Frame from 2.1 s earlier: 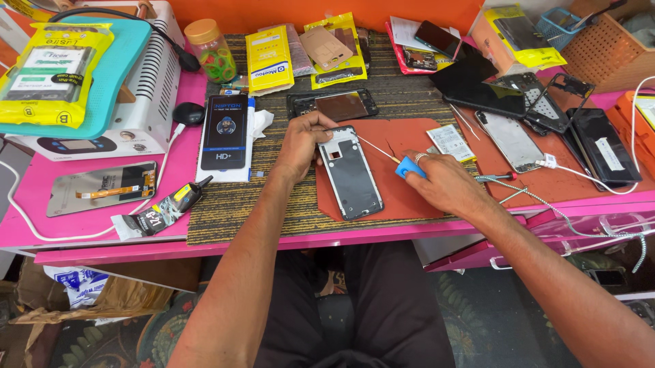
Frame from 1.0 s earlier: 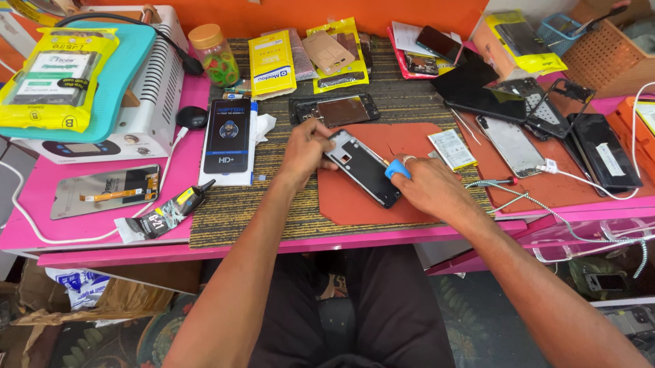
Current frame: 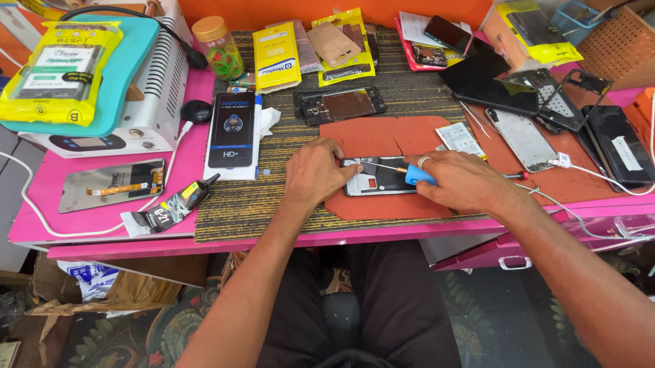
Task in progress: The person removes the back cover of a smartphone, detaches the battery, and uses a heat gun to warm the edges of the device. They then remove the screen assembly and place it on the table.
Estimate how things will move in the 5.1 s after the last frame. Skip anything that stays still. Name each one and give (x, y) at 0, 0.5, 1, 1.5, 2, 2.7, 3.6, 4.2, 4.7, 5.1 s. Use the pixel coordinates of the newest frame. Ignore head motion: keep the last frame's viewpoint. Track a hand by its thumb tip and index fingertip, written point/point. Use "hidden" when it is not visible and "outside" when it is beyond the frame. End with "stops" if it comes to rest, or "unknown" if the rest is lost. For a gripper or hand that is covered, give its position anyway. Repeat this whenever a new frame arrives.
blue electric glue remover tool with metal rod: (418, 176) (416, 171) (411, 163) (408, 164) (416, 165) (414, 163) (401, 159) (379, 164) (400, 177) (388, 220)
left hand: (359, 171)/(337, 160) (354, 171)/(337, 162) (348, 160)/(337, 147) (348, 160)/(336, 148) (347, 160)/(336, 149) (348, 160)/(336, 149) (338, 145)/(342, 139) (325, 134)/(325, 134) (311, 128)/(316, 128) (328, 141)/(335, 129)
right hand: (421, 184)/(411, 156) (423, 181)/(409, 152) (417, 173)/(404, 144) (414, 173)/(402, 144) (422, 175)/(408, 144) (418, 173)/(407, 144) (403, 165)/(380, 141) (376, 164)/(369, 147) (395, 172)/(390, 155) (389, 222)/(389, 212)

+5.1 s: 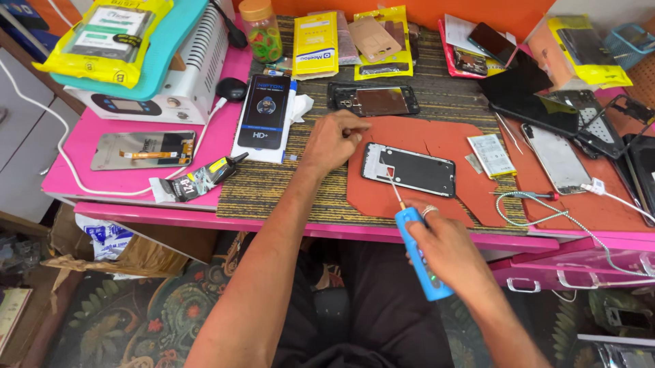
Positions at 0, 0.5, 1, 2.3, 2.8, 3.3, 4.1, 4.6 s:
black and silver phone frame: (408, 170) (408, 171) (401, 161) (381, 99) (380, 98) (379, 97) (386, 136) (382, 136)
blue electric glue remover tool with metal rod: (410, 222) (386, 237) (382, 238) (412, 224) (406, 225) (415, 221) (441, 217) (447, 219)
left hand: (358, 135)/(367, 124) (377, 162)/(360, 149) (376, 154)/(369, 148) (377, 141)/(371, 130) (377, 141)/(372, 129) (376, 141)/(372, 129) (360, 134)/(370, 125) (348, 127)/(354, 124)
right hand: (411, 224)/(411, 214) (389, 236)/(386, 232) (387, 238)/(384, 234) (409, 225)/(421, 217) (402, 225)/(414, 217) (413, 222)/(424, 217) (437, 222)/(448, 207) (443, 223)/(454, 210)

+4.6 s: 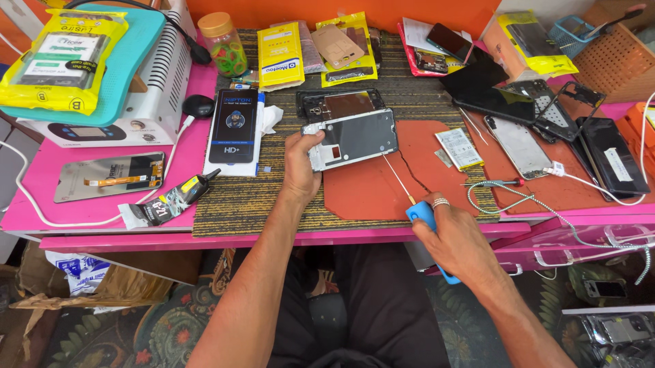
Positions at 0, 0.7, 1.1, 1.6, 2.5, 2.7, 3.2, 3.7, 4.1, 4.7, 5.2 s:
black and silver phone frame: (351, 140) (350, 140) (352, 142) (356, 149) (359, 152) (361, 154) (360, 159) (360, 164) stops
blue electric glue remover tool with metal rod: (422, 215) (442, 207) (450, 203) (456, 191) (472, 175) (482, 167) (489, 152) (491, 151) (490, 152) (484, 151) (478, 151)
left hand: (318, 134)/(324, 130) (316, 133)/(319, 133) (318, 133)/(318, 131) (327, 139)/(331, 135) (327, 137)/(329, 135) (327, 138)/(330, 134) (328, 140)/(335, 136) (330, 142)/(335, 137) stops
right hand: (418, 220)/(427, 205) (436, 215)/(448, 200) (449, 211)/(457, 193) (453, 199)/(463, 180) (474, 187)/(474, 161) (486, 181)/(480, 150) (491, 172)/(479, 138) (497, 170)/(475, 135) (497, 170)/(490, 143) (492, 166)/(508, 149) (483, 167)/(487, 147)

